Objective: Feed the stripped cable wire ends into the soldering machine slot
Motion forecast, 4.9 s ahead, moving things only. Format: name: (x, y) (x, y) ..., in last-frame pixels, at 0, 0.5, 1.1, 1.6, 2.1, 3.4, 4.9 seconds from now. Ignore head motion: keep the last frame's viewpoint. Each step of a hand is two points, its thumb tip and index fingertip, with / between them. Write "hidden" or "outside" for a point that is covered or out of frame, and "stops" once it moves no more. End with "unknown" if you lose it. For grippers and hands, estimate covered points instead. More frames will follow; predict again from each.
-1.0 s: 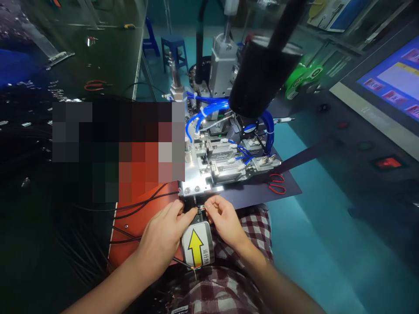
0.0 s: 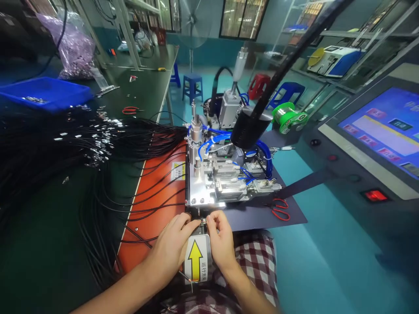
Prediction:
black cable with stripped wire ends: (187, 278) (187, 278) (187, 278) (187, 278) (166, 277) (198, 257) (202, 233)
left hand: (187, 231)/(200, 223) (166, 248)/(175, 224) (162, 246)/(176, 224) (161, 247)/(174, 224) (161, 271)/(167, 276) (198, 261)/(201, 274) (206, 235)/(203, 241)
right hand: (208, 215)/(209, 223) (207, 214)/(207, 224) (215, 210)/(215, 222) (227, 226)/(228, 238) (232, 226)/(234, 238) (208, 252)/(207, 250) (217, 229)/(216, 231)

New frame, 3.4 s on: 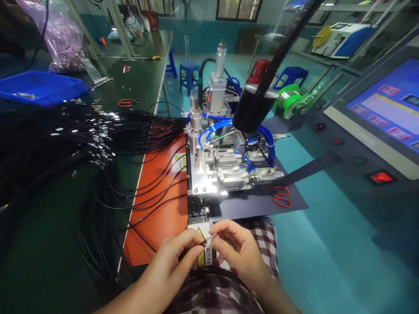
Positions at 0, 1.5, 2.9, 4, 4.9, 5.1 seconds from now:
black cable with stripped wire ends: (204, 244) (207, 221) (206, 228) (208, 228) (211, 235) (210, 234)
left hand: (203, 247)/(207, 258) (210, 222)/(208, 228) (208, 220)/(206, 232) (209, 223)/(208, 232) (215, 233)/(210, 241) (213, 231)/(209, 237)
right hand: (213, 238)/(211, 236) (221, 216)/(220, 219) (208, 232)/(209, 241) (215, 225)/(213, 229) (217, 224)/(217, 231) (218, 220)/(217, 226)

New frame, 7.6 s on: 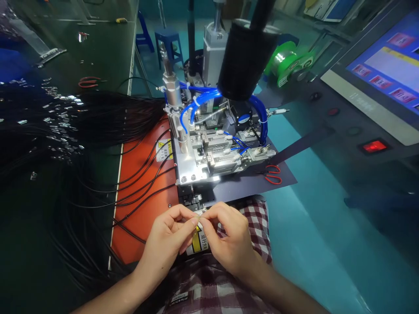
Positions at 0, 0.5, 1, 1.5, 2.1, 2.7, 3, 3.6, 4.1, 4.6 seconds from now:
black cable with stripped wire ends: (198, 222) (202, 216) (196, 199) stops
left hand: (199, 217)/(198, 224) (201, 214)/(199, 220) (190, 203)/(196, 203) (185, 204)/(197, 201) (186, 206)/(197, 199) stops
right hand: (204, 220)/(204, 228) (207, 218)/(210, 227) (204, 195)/(206, 201) (204, 193)/(206, 199) (203, 194)/(206, 199) (205, 196)/(206, 201) (209, 195)/(209, 199) (207, 191)/(207, 196) (199, 193)/(201, 198) (204, 193)/(205, 199)

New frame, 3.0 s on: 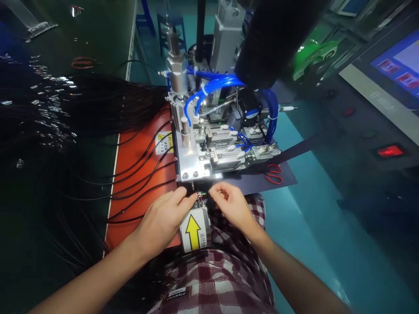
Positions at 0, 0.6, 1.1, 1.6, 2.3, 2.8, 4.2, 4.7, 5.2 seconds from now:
left hand: (186, 204)/(197, 195) (186, 203)/(197, 197) (187, 204)/(196, 199) (188, 204)/(197, 198) (187, 204)/(196, 198) (187, 203)/(197, 196) (177, 207)/(191, 198) (187, 206)/(200, 196) (180, 205)/(191, 197)
right hand: (209, 192)/(209, 196) (207, 188)/(207, 193) (199, 190)/(201, 195) (204, 189)/(205, 196) (206, 193)/(207, 200) (210, 193)/(202, 189) (202, 188)/(205, 196) stops

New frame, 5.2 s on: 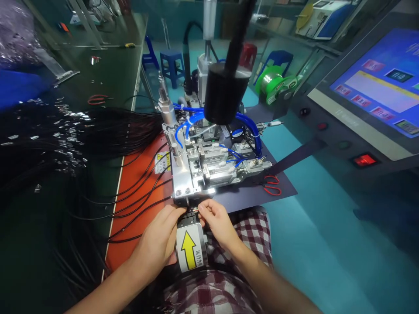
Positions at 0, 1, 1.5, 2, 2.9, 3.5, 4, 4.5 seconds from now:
black cable with stripped wire ends: (192, 209) (167, 196) hidden hidden hidden hidden hidden hidden
black cable with stripped wire ends: hidden hidden hidden (173, 241) (194, 234) (192, 234) (190, 228) (192, 230)
left hand: (177, 222)/(187, 214) (159, 225)/(164, 205) unknown
right hand: (198, 204)/(200, 213) (212, 206)/(209, 213) (219, 210)/(217, 217) (207, 232)/(204, 218) (206, 225)/(202, 230) (194, 231)/(196, 238) (192, 231)/(196, 242) (198, 223)/(200, 228)

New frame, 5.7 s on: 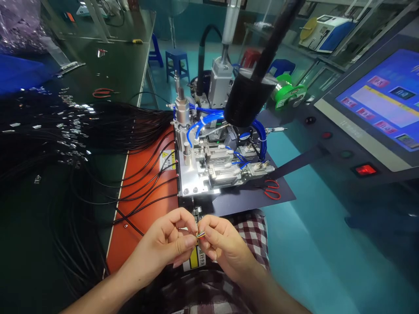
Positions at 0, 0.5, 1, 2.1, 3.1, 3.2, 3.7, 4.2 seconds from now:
black cable with stripped wire ends: (198, 235) (203, 238) (198, 228) (198, 210) stops
left hand: (198, 234)/(194, 232) (204, 238)/(200, 241) (201, 226)/(197, 234) (184, 216)/(198, 212) stops
right hand: (204, 226)/(202, 238) (203, 228)/(206, 237) (203, 225)/(201, 227) (203, 205)/(206, 213) stops

